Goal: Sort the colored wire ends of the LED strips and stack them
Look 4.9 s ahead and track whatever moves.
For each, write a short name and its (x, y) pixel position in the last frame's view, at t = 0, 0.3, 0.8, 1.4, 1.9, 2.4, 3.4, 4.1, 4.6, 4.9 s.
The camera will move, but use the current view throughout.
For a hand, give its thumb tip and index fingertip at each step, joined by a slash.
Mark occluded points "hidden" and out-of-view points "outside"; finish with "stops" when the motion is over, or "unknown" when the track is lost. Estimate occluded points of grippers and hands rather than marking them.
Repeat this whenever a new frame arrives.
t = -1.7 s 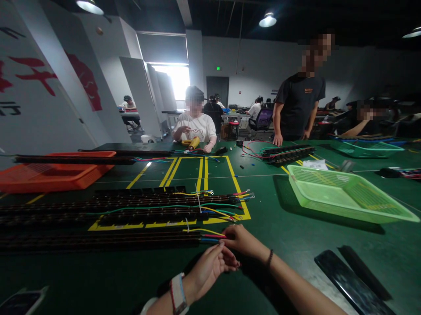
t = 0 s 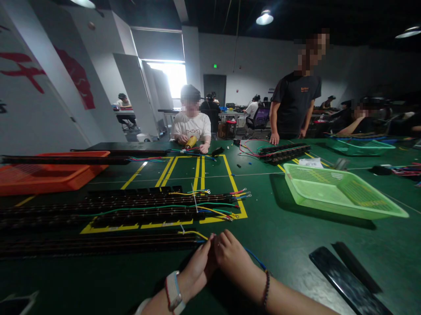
left hand: (216, 239)/(217, 240) (217, 240)/(217, 243) (219, 242)/(219, 243) (217, 237)/(221, 242) (220, 239)/(222, 243) (220, 241)/(220, 242) (219, 238)/(223, 242) (216, 235)/(225, 241) (222, 241)/(229, 246) (229, 249)/(233, 259)
right hand: (214, 253)/(212, 244) (221, 251)/(221, 248) (222, 250)/(219, 247) (228, 243)/(228, 243) (228, 226)/(230, 225) (226, 243)/(236, 245) (230, 231)/(233, 235) (229, 253)/(236, 252) (233, 245)/(239, 245) (233, 246)/(238, 245)

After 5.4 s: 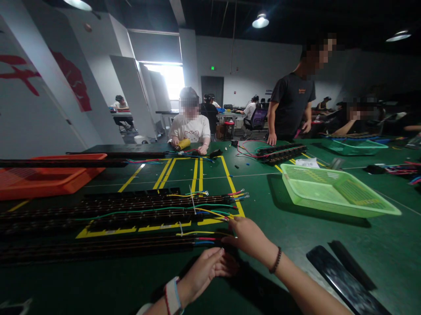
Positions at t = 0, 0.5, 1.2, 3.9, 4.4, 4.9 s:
long black LED strip with colored wires: (97, 248) (97, 248) (64, 248) (72, 230) stops
short black LED strip with colored wires: (132, 192) (132, 192) (132, 192) (140, 153) (144, 236) (143, 261)
left hand: (225, 249)/(232, 259) (224, 247)/(233, 260) (225, 250)/(235, 263) (96, 224)/(69, 225) outside (249, 289)/(255, 303)
right hand: (224, 240)/(230, 230) (216, 243)/(219, 246) (215, 243)/(220, 246) (149, 113)/(164, 132) (212, 194)/(211, 210) (214, 246)/(216, 249)

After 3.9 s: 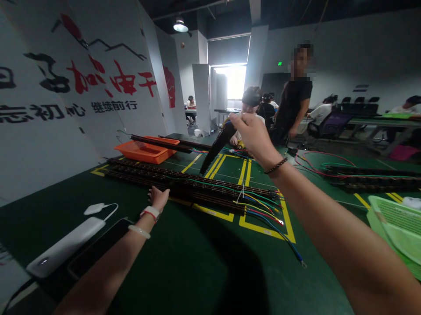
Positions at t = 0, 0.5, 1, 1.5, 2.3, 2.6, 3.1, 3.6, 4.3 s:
short black LED strip with colored wires: (218, 147) (207, 214) (194, 232) (189, 231) (188, 228) (184, 227) stops
left hand: (170, 190)/(157, 184) outside outside (276, 266)/(290, 297) (266, 264)/(282, 274) (260, 257)/(272, 264) (254, 245)/(269, 258) (256, 249)/(267, 258) (257, 253)/(259, 256)
right hand: (232, 113)/(237, 131) (275, 203)/(268, 218) (256, 254)/(256, 257) (263, 255)/(258, 262) (259, 258)/(258, 262) (257, 260)/(254, 260) (255, 259)/(256, 262) (255, 259)/(255, 259) (255, 265)/(250, 255)

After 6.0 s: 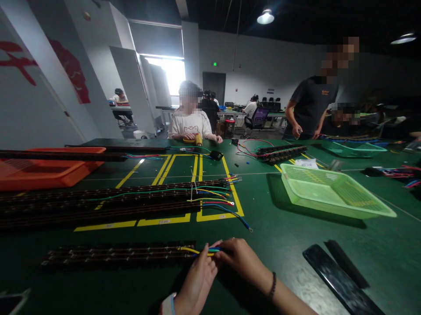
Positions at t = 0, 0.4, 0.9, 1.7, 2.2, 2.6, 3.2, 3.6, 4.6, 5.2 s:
left hand: (211, 248)/(216, 241) (211, 247)/(217, 243) (212, 247)/(215, 248) (212, 247)/(216, 248) (214, 247)/(219, 250) (216, 249)/(218, 247) (214, 247)/(219, 255) (214, 248)/(217, 257) (221, 252)/(230, 268) (218, 249)/(229, 267)
right hand: (217, 255)/(213, 253) (219, 257)/(215, 252) (219, 256)/(219, 256) (226, 242)/(221, 244) (226, 238)/(220, 236) (221, 274)/(224, 266) (228, 242)/(224, 244) (224, 246)/(223, 245) (224, 258)/(223, 259) (217, 253)/(212, 236)

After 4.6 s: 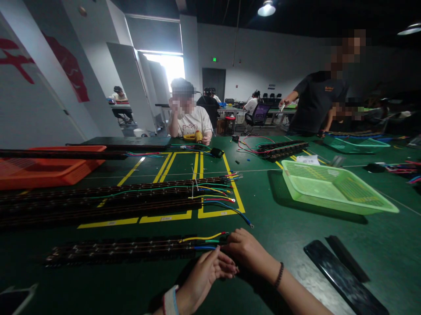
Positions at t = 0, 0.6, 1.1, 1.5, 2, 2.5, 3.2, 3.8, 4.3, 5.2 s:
left hand: (222, 248)/(231, 263) (220, 245)/(230, 262) (219, 244)/(230, 263) (218, 244)/(230, 262) (216, 242)/(228, 259) (216, 242)/(226, 247) (217, 243)/(218, 244) (218, 243)/(219, 246) (215, 240)/(221, 242) (215, 242)/(225, 245)
right hand: (225, 253)/(225, 255) (218, 249)/(213, 232) (214, 249)/(214, 248) (214, 248)/(213, 248) (218, 245)/(216, 245) (218, 249)/(215, 243) (219, 259)/(214, 250) (223, 250)/(224, 253) (226, 241)/(224, 243) (230, 239)/(226, 239)

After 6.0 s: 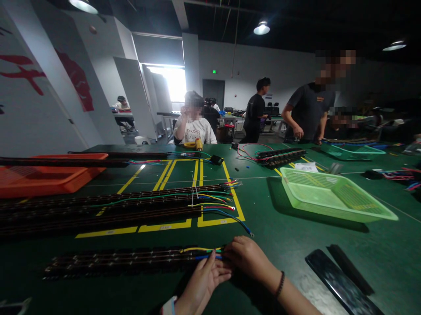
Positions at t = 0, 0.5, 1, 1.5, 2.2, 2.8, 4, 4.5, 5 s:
left hand: (216, 251)/(223, 258) (217, 251)/(223, 259) (218, 251)/(223, 258) (217, 252)/(222, 255) (215, 252)/(220, 267) (216, 250)/(222, 262) (220, 253)/(232, 277) (213, 250)/(219, 249) (211, 250)/(220, 250)
right hand: (228, 253)/(227, 254) (228, 254)/(227, 254) (228, 252)/(227, 254) (229, 253)/(229, 255) (227, 250)/(225, 252) (232, 267)/(231, 263) (216, 258)/(215, 259) (218, 258)/(210, 251) (227, 267)/(222, 263)

